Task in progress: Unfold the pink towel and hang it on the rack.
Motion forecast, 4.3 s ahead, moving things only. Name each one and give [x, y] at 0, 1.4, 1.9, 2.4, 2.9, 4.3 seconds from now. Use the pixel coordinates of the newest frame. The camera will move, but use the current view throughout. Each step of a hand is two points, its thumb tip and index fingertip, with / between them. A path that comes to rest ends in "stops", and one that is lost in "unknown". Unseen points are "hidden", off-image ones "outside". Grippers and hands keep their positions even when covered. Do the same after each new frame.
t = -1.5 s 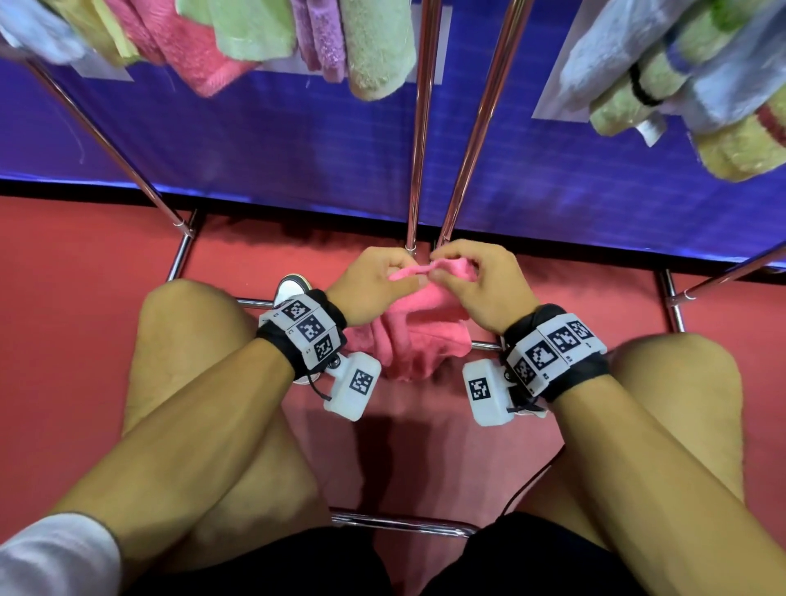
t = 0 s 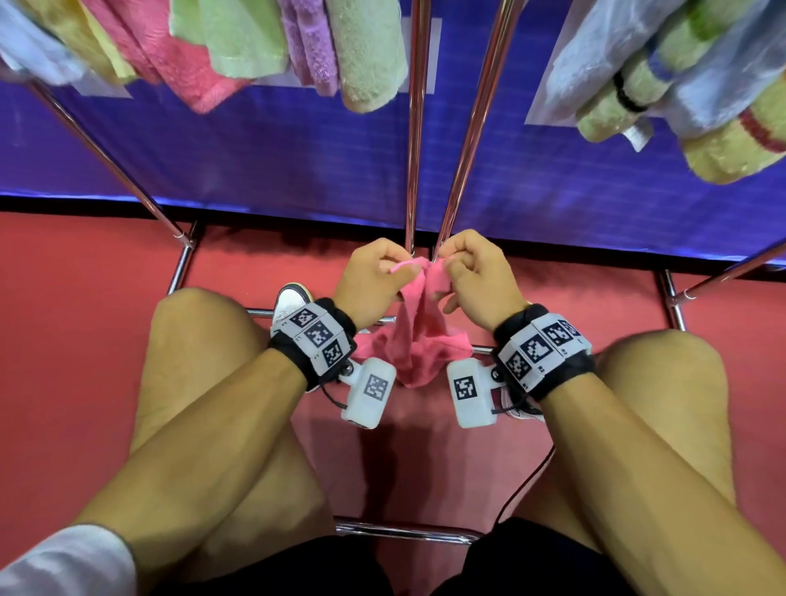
pink towel: [419, 327] [421, 324] [420, 325] [417, 329] [417, 309] [414, 299]
left hand: [422, 267]/[411, 269] [419, 261]/[435, 254] [428, 273]/[439, 258] [426, 278]/[434, 266] [397, 249]/[410, 242] [380, 232]/[389, 230]
right hand: [455, 267]/[440, 260] [432, 260]/[444, 275] [429, 259]/[444, 276] [430, 268]/[441, 283] [451, 307]/[463, 313] [448, 280]/[477, 282]

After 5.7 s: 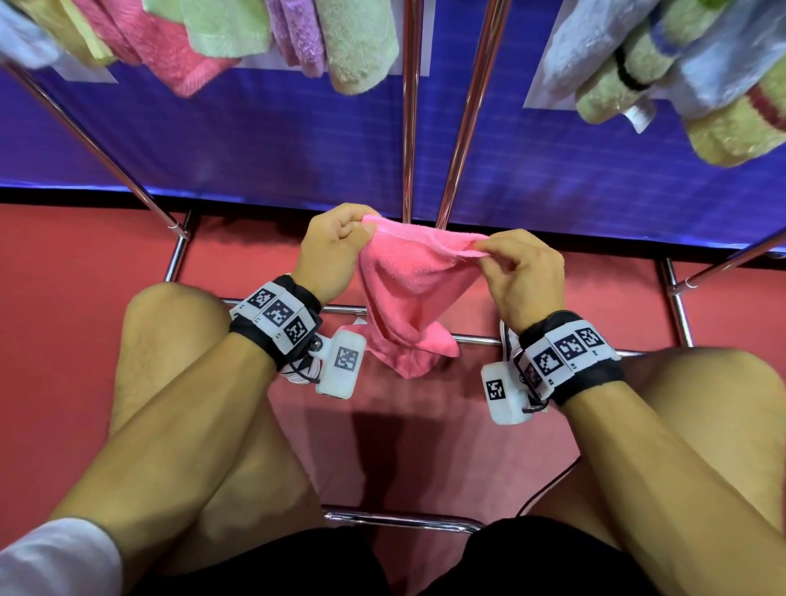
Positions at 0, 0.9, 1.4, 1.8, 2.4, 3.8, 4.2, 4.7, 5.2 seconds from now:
pink towel: [413, 289] [426, 288] [417, 294] [417, 303] [420, 311] [413, 321] [412, 315] [415, 302] [416, 289]
left hand: [373, 226]/[383, 221] [381, 223]/[386, 227] [413, 232]/[410, 229] [426, 246]/[430, 239] [423, 251]/[439, 244] [429, 275]/[433, 256] [422, 260]/[432, 247] [415, 242]/[417, 229] [406, 226]/[406, 207]
right hand: [478, 257]/[474, 249] [487, 237]/[495, 236] [457, 245]/[452, 242] [445, 261]/[424, 250] [431, 253]/[429, 247] [428, 272]/[441, 273] [428, 273]/[441, 265] [440, 260]/[455, 257] [438, 237]/[448, 222]

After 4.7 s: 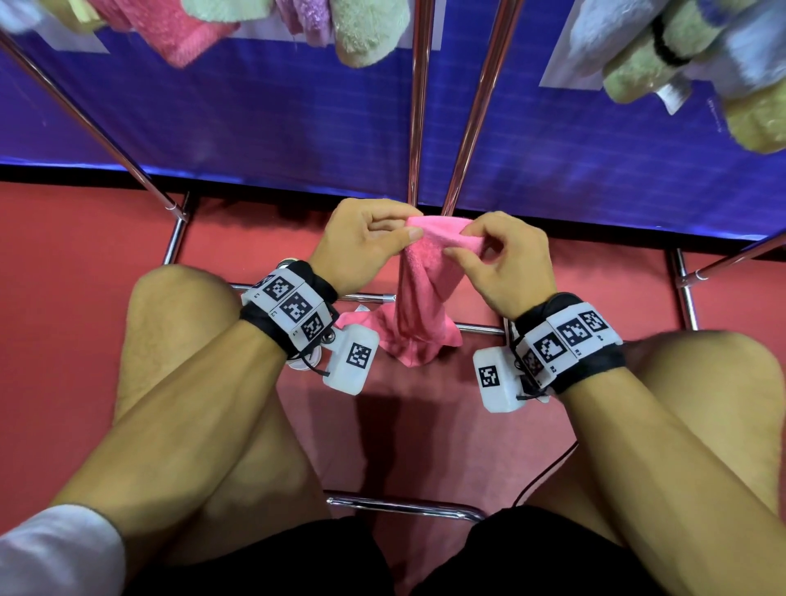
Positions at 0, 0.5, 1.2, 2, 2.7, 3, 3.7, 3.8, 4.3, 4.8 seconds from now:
pink towel: [422, 292] [424, 279] [421, 252] hidden hidden hidden hidden hidden hidden hidden
left hand: [424, 229]/[426, 215] [415, 212]/[415, 192] [399, 73]/[398, 17] unknown
right hand: [449, 249]/[466, 246] [449, 225]/[459, 209] [491, 65]/[491, 42] unknown

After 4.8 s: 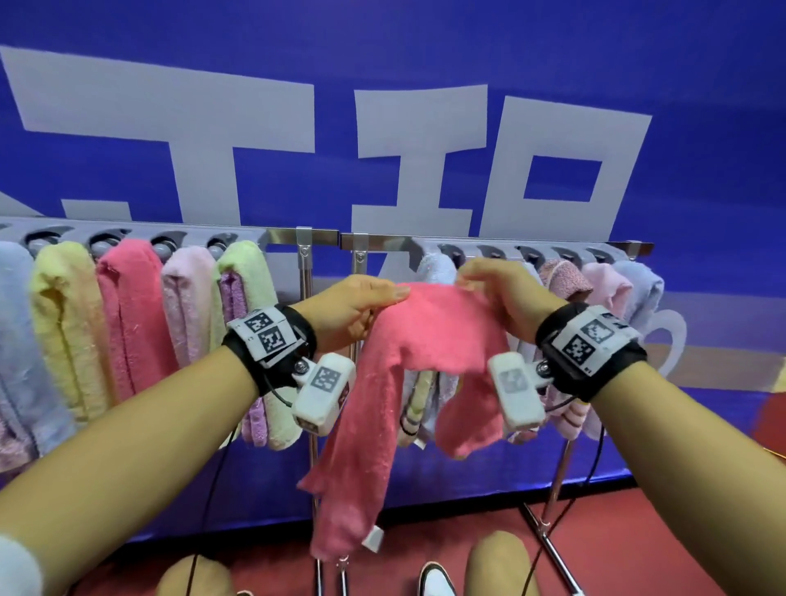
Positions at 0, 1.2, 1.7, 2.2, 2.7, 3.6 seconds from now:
pink towel: [399, 356] [447, 368] [499, 332] [476, 333] [476, 352] [445, 360]
left hand: [414, 292]/[405, 310] [454, 289]/[467, 274] [493, 236]/[514, 222] [466, 241]/[479, 241] [467, 266]/[471, 265] [471, 308]/[470, 250]
right hand: [457, 275]/[458, 282] [509, 290]/[505, 281] [537, 247]/[533, 238] [500, 241]/[499, 237] [500, 265]/[499, 266] [502, 319]/[502, 268]

